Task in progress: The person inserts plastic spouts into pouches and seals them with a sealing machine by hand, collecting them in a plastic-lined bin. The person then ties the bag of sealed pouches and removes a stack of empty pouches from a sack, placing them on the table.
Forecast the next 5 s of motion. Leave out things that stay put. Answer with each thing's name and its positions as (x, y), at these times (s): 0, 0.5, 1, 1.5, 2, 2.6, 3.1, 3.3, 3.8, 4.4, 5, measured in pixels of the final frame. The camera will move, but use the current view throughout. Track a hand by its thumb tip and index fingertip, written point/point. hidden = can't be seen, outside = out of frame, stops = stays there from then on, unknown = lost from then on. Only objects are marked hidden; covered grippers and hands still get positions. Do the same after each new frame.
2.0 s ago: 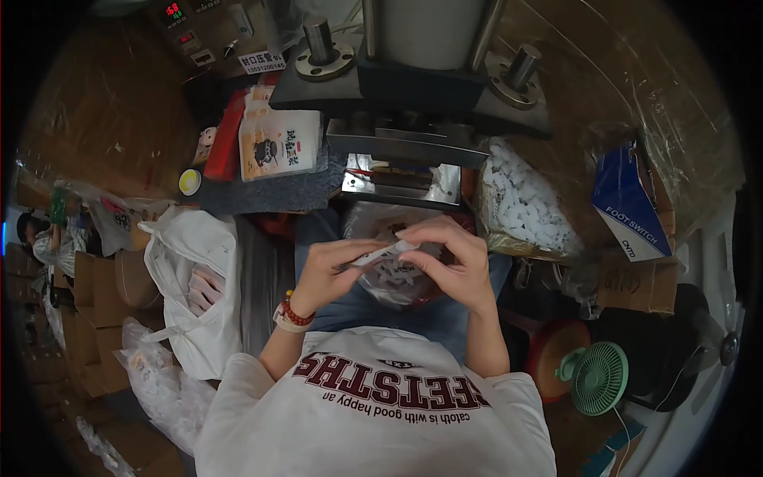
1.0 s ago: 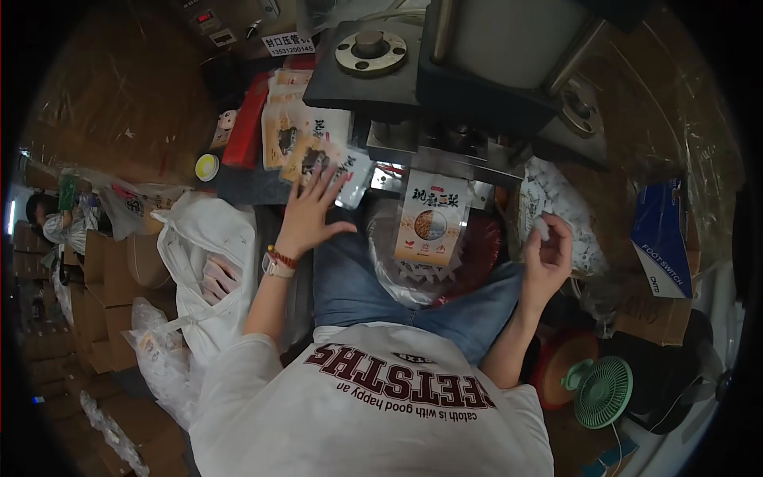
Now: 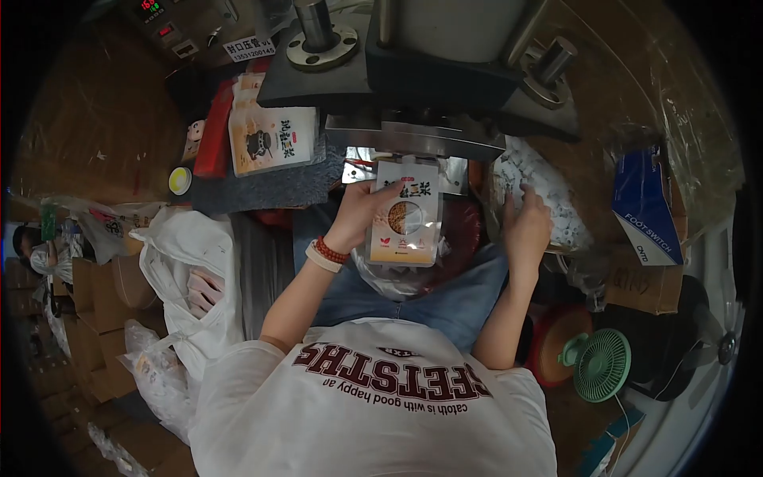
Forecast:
printed pouch: (273, 140) (287, 160) (350, 236) (406, 218) (408, 204) hidden hidden hidden hidden hidden hidden
printed pouch: hidden hidden (273, 139) (273, 139) (274, 142) (374, 249) (392, 228) (396, 235) (404, 215) (408, 214) hidden
printed pouch: hidden hidden hidden hidden hidden (275, 139) (275, 139) (275, 139) (275, 139) (271, 156) (306, 211)
white plastic spout: hidden (500, 189) (384, 253) (408, 161) hidden hidden hidden hidden hidden hidden hidden
white plastic spout: hidden hidden hidden hidden (512, 197) (410, 259) (437, 223) (424, 228) hidden hidden hidden
left hand: (399, 182)/(406, 188) (320, 203)/(305, 162) (343, 251)/(356, 236) (399, 187)/(405, 191) (314, 186)/(295, 156) (356, 258)/(374, 240) (384, 227)/(393, 211) (391, 239)/(398, 225) (401, 180)/(409, 183) (299, 125)/(273, 106) (311, 225)/(317, 204)
right hand: (509, 197)/(521, 185) (505, 198)/(510, 183) (386, 268)/(384, 243) (515, 192)/(525, 180) (506, 199)/(515, 196) (408, 267)/(413, 248) (446, 232)/(454, 217) (431, 238)/(436, 215) (507, 190)/(514, 181) (521, 194)/(525, 183) (413, 251)/(415, 224)

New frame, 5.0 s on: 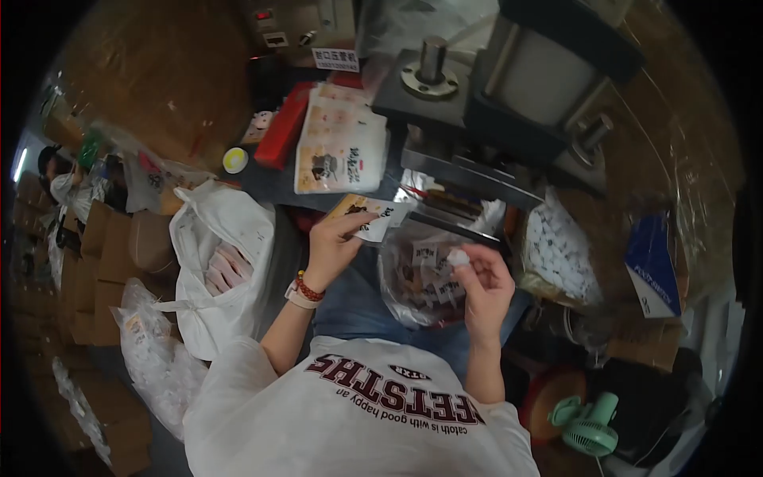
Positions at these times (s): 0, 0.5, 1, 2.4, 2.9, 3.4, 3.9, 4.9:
printed pouch: (364, 217) (411, 238) (411, 240) (444, 241) hidden hidden hidden hidden
printed pouch: (339, 165) (339, 165) (339, 165) (348, 202) (431, 262) (451, 240) (451, 236) hidden
printed pouch: hidden hidden hidden (350, 163) (350, 163) (350, 163) (356, 209) (450, 239)
white plastic spout: (458, 258) (482, 256) (474, 256) hidden hidden hidden hidden hidden
white plastic spout: hidden hidden hidden (545, 240) (448, 265) hidden hidden hidden
left hand: (361, 233)/(372, 215) (393, 251)/(415, 234) (405, 256)/(424, 239) (351, 232)/(363, 207) (415, 267)/(429, 255) (448, 210)/(451, 215) (352, 230)/(365, 215) (449, 213)/(451, 220)
right hand: (455, 271)/(462, 248) (482, 264)/(489, 247) (474, 268)/(479, 253) (538, 239)/(544, 238) (456, 278)/(455, 251) (530, 238)/(538, 226) (518, 245)/(527, 231) (535, 242)/(540, 234)

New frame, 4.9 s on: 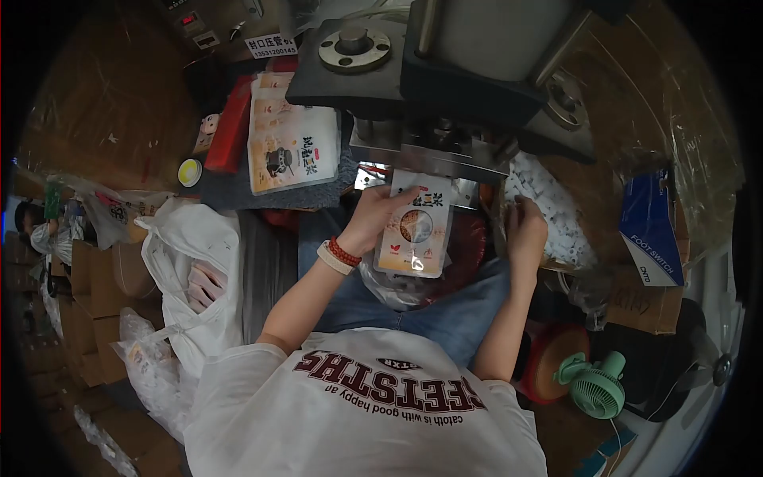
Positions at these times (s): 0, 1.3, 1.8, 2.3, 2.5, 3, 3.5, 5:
printed pouch: (293, 157) (416, 221) (416, 219) hidden hidden hidden hidden hidden
printed pouch: hidden (295, 158) (304, 182) (387, 264) (414, 249) (415, 209) (415, 209) hidden
printed pouch: hidden hidden hidden (293, 154) (293, 154) (293, 154) (331, 211) (414, 217)
printed pouch: hidden hidden hidden hidden hidden hidden (294, 158) (322, 203)
white plastic spout: hidden hidden (530, 195) (415, 247) (425, 191) hidden hidden hidden
white plastic spout: hidden hidden hidden hidden hidden (526, 203) (395, 225) (423, 175)
left hand: (414, 190)/(419, 197) (417, 189)/(422, 195) (323, 216)/(323, 181) (379, 258)/(391, 241) (413, 227)/(417, 228) (382, 179)/(366, 156) (327, 234)/(346, 213) (322, 224)/(334, 201)
right hand: (516, 207)/(521, 198) (520, 202)/(530, 192) (518, 202)/(528, 188) (411, 264)/(412, 237) (478, 220)/(489, 198) (522, 203)/(528, 193) (407, 240)/(407, 221) (524, 208)/(530, 201)

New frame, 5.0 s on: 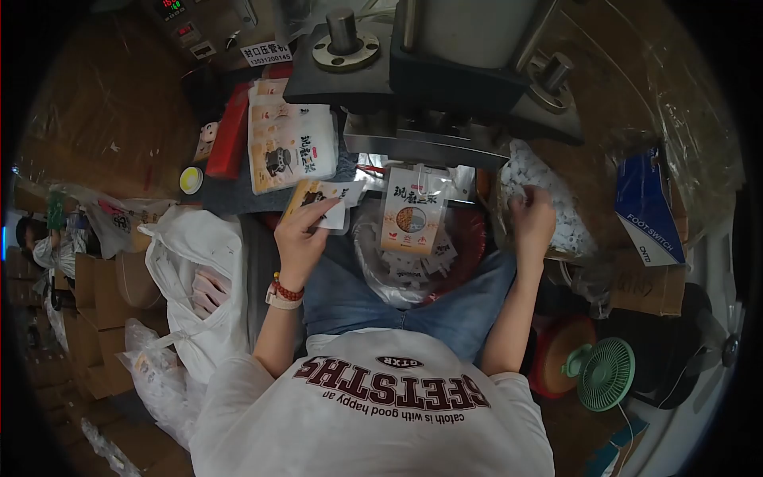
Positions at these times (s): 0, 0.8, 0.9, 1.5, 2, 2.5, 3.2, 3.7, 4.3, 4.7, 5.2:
printed pouch: (322, 204) (428, 210) (432, 210) (385, 251) (399, 262) (409, 222) (377, 238) hidden hidden hidden hidden
printed pouch: (292, 156) (292, 156) (292, 156) (292, 156) (292, 156) (292, 156) (292, 156) (299, 153) (332, 236) (407, 255) (412, 214)
white plastic spout: hidden hidden hidden hidden hidden hidden hidden (450, 268) (411, 256) (420, 214) hidden
left hand: (323, 223)/(334, 200) (431, 230)/(451, 206) (433, 234)/(450, 207) (377, 276)/(402, 256) (396, 270)/(408, 257) (414, 186)/(418, 190) (319, 234)/(319, 229) (328, 186)/(298, 149) (332, 255)/(340, 236) (399, 248)/(396, 249) (405, 190)/(408, 193)
right hand: (521, 199)/(527, 192) (514, 221)/(519, 197) (552, 217)/(557, 200) (446, 277)/(447, 262) (438, 261)/(445, 234) (461, 288)/(460, 281) (407, 244)/(408, 230) (448, 277)/(448, 272) (415, 267)/(416, 255) (427, 242)/(434, 216) (512, 210)/(517, 197)

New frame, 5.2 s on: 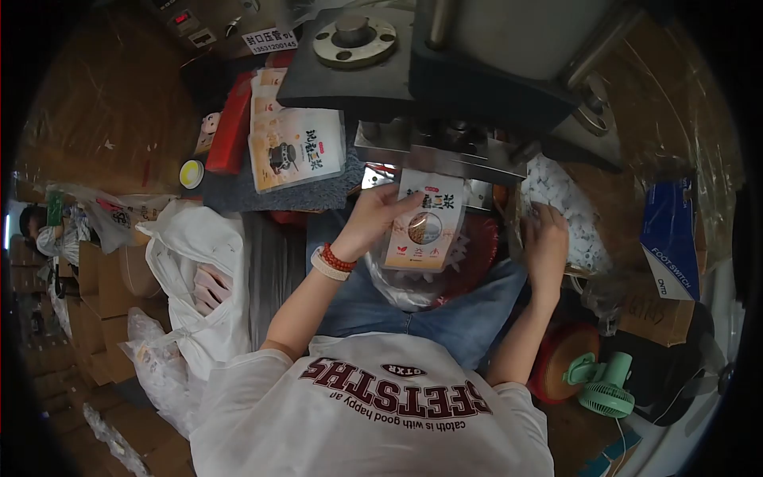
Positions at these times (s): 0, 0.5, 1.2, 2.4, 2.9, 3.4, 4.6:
printed pouch: (297, 150) (323, 208) (425, 239) hidden hidden hidden hidden
printed pouch: hidden (296, 150) (296, 150) (371, 250) (408, 243) (421, 233) hidden
printed pouch: hidden hidden hidden (298, 151) (298, 151) (298, 151) (370, 243)
white plastic spout: hidden (554, 203) (435, 177) hidden hidden hidden hidden
white plastic spout: hidden hidden hidden (424, 284) (459, 241) (433, 177) hidden
left hand: (418, 196)/(420, 198) (324, 232)/(333, 209) (426, 213)/(430, 222) (366, 270)/(391, 256) (400, 250)/(412, 236) (421, 213)/(426, 220) (375, 257)/(394, 239)
right hand: (529, 221)/(536, 207) (548, 215)/(555, 194) (527, 221)/(541, 203) (431, 292)/(433, 251) (464, 250)/(482, 207) (540, 216)/(548, 199) (423, 264)/(431, 257)

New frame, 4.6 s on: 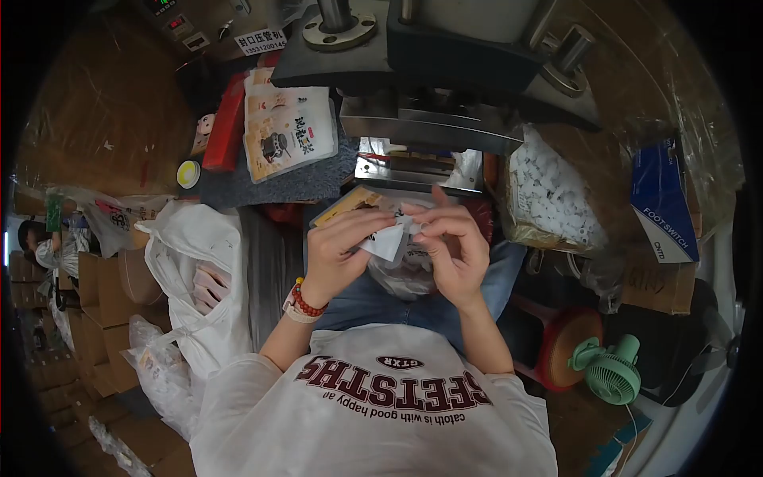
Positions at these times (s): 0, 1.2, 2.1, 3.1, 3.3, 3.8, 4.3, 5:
printed pouch: (364, 223) (416, 202) hidden hidden hidden hidden hidden hidden
printed pouch: (290, 141) (304, 185) (419, 205) hidden hidden hidden hidden hidden
printed pouch: hidden (290, 132) (290, 132) (369, 238) (416, 239) (419, 203) (418, 202) hidden
printed pouch: hidden hidden hidden (289, 136) (289, 136) (289, 136) (317, 187) (383, 233)
white plastic spout: hidden hidden hidden (405, 244) (429, 192) hidden hidden hidden
white plastic spout: hidden hidden hidden hidden hidden hidden (443, 214) (414, 232)
left hand: (369, 238)/(387, 217) (314, 212)/(326, 189) (416, 174)/(422, 174) (353, 246)/(376, 229) (408, 231)/(409, 231) (411, 177)/(415, 183) (323, 218)/(330, 194) (371, 246)/(393, 225)
right hand: (416, 237)/(423, 230) (487, 207)/(498, 176) (522, 185)/(525, 172) (415, 258)/(407, 236) (432, 221)/(445, 185) (520, 189)/(527, 180) (445, 223)/(448, 200) (426, 252)/(420, 229)

